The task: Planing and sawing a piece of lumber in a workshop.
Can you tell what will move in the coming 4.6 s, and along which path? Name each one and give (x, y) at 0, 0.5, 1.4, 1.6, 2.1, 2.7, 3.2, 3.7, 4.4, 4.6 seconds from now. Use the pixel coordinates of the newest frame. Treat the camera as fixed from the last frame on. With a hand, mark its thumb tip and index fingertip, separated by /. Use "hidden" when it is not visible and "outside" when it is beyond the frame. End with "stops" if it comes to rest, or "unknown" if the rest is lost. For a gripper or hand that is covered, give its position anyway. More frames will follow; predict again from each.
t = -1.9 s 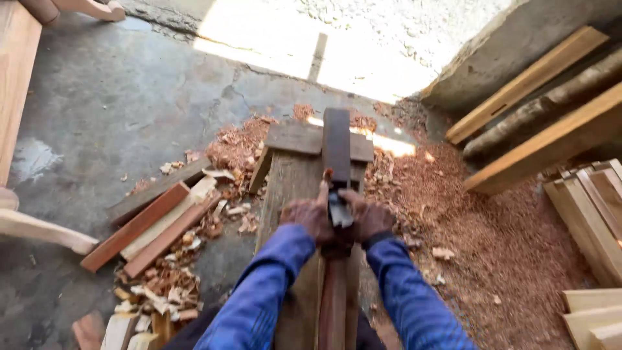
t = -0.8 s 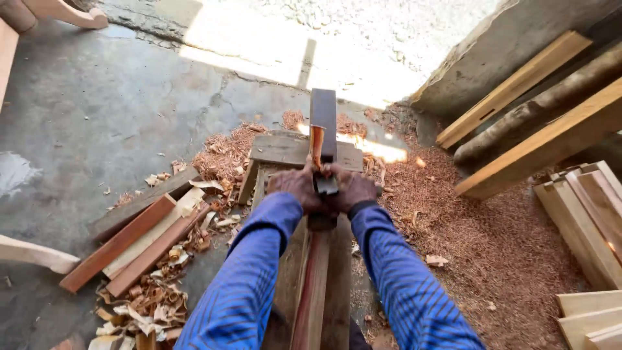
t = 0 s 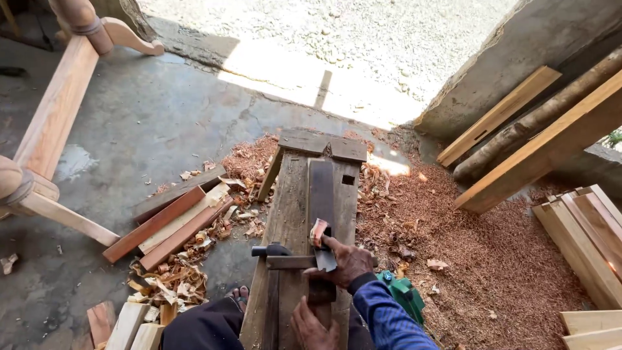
dark wooden hand plane: (321, 233) (320, 258) (318, 167) (322, 146) (316, 205) (317, 236) (317, 172) (321, 135) (316, 144) (317, 147)
red-streaked piece of lumber: (320, 309) (298, 215) stops
left hand: (333, 325)/(301, 297) (325, 321)/(294, 260) (329, 183)/(308, 154) (324, 178)/(307, 160) (320, 248)/(299, 205) (316, 279)/(298, 239) (312, 173)/(305, 153) (291, 193)/(251, 166) (322, 190)/(304, 159) (323, 183)/(310, 143)
right hand: (305, 277)/(323, 243) (306, 308)/(322, 268) (326, 195)/(327, 172) (318, 169)/(327, 155) (319, 243)/(321, 216) (325, 266)/(326, 245) (317, 174)/(322, 153) (314, 165)/(322, 146) (308, 171)/(319, 152) (307, 151)/(317, 131)

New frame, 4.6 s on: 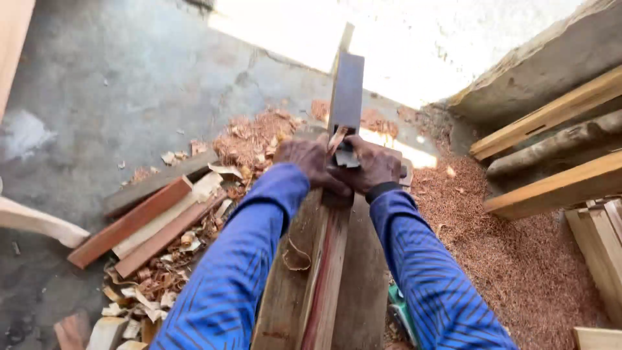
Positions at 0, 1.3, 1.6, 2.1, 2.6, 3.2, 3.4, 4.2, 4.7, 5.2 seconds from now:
dark wooden hand plane: (343, 132) (349, 111) (338, 142) (301, 348) (339, 138) (335, 184) (317, 280) (345, 159) (355, 66) (325, 170)
left hand: (348, 189)/(334, 125) (338, 157)/(333, 112) (328, 178)/(325, 139) outside (335, 195)/(322, 138) (328, 246)/(308, 168) (305, 340)/(298, 283) (330, 217)/(328, 180) (348, 128)/(325, 106) (319, 225)/(311, 166)
right hand: (329, 136)/(345, 106) (344, 147)/(357, 128) (329, 192)/(344, 155) outside (328, 173)/(351, 155) (321, 228)/(350, 185) (308, 334)/(321, 291) (340, 195)/(364, 156) (371, 138)/(377, 138) (329, 211)/(341, 195)

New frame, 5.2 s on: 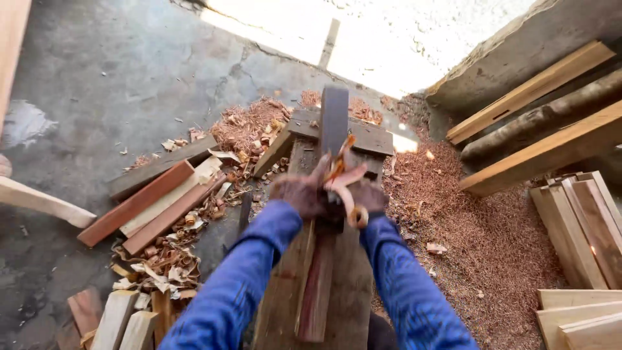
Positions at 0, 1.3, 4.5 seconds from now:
dark wooden hand plane: (332, 160) (341, 121) hidden
red-streaked piece of lumber: (318, 258) (318, 258) (391, 164)
left hand: (334, 201)/(324, 154) (344, 171)/(328, 131) (468, 250)/(407, 212)
right hand: (336, 198)/(345, 185) (342, 151)/(354, 153) unknown

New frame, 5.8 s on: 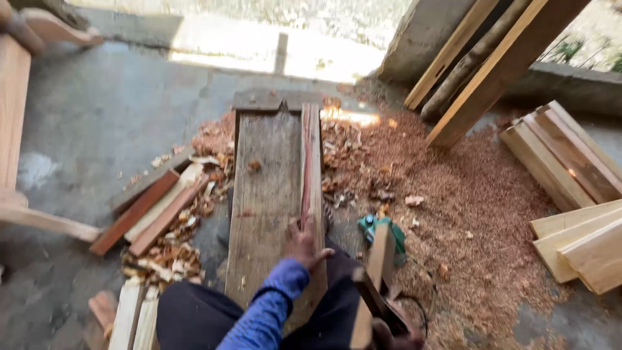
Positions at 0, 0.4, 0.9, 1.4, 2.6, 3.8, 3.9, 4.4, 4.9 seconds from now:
dark wooden hand plane: hidden (311, 228) (319, 193) (309, 77) (313, 98) (307, 96) (309, 89) (311, 183) (315, 219)
red-streaked piece of lumber: (310, 175) (294, 110) stops
left hand: (328, 250)/(307, 213) (314, 299)/(293, 231) (310, 232)/(303, 195) (318, 114)/(304, 87) (316, 127)/(304, 105) (308, 122)/(297, 99) (310, 116)/(300, 96) (310, 221)/(298, 189) (309, 273)/(300, 231)

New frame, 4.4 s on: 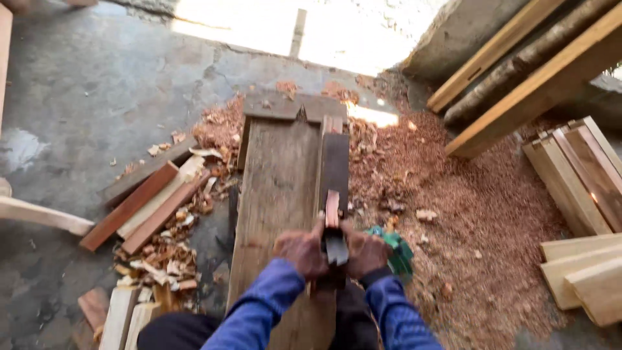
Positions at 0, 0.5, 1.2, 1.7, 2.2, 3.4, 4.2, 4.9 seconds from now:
dark wooden hand plane: (333, 209) (335, 250) (333, 145) (332, 105) (323, 267) (322, 201) (333, 91) (319, 283)
left hand: (330, 255)/(318, 215) (325, 314)/(317, 262) (328, 182)/(317, 145) (345, 143)/(321, 109) (313, 325)/(301, 274) (316, 245)/(303, 199) (331, 127)/(319, 101) (304, 340)/(296, 286)
right hand: (336, 246)/(339, 229) (340, 293)/(340, 281) (332, 175)/(334, 157) (326, 135)/(336, 110) (322, 312)/(324, 283) (321, 239)/(326, 213) (335, 120)/(339, 106) (328, 319)/(324, 292)

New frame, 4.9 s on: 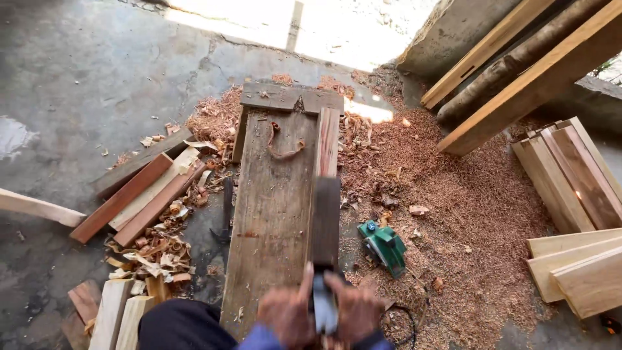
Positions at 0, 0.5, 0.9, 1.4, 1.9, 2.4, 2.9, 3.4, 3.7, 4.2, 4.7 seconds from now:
dark wooden hand plane: (325, 262) (342, 100) (338, 100) (332, 293) (340, 159) (344, 94) (333, 102) (319, 295) (332, 128) (342, 81) (292, 179)
left hand: (310, 315)/(304, 265) (335, 131)/(327, 98) (344, 133)/(326, 95) (310, 337)/(313, 312) (327, 197)/(322, 164) (336, 129)/(329, 101) (326, 141)/(328, 101) (302, 341)/(298, 300) (328, 167)/(314, 127) (341, 111)/(326, 88) (288, 228)/(282, 179)
right hand: (332, 297)/(328, 272) (337, 132)/(346, 116) (333, 129)/(344, 112) unknown

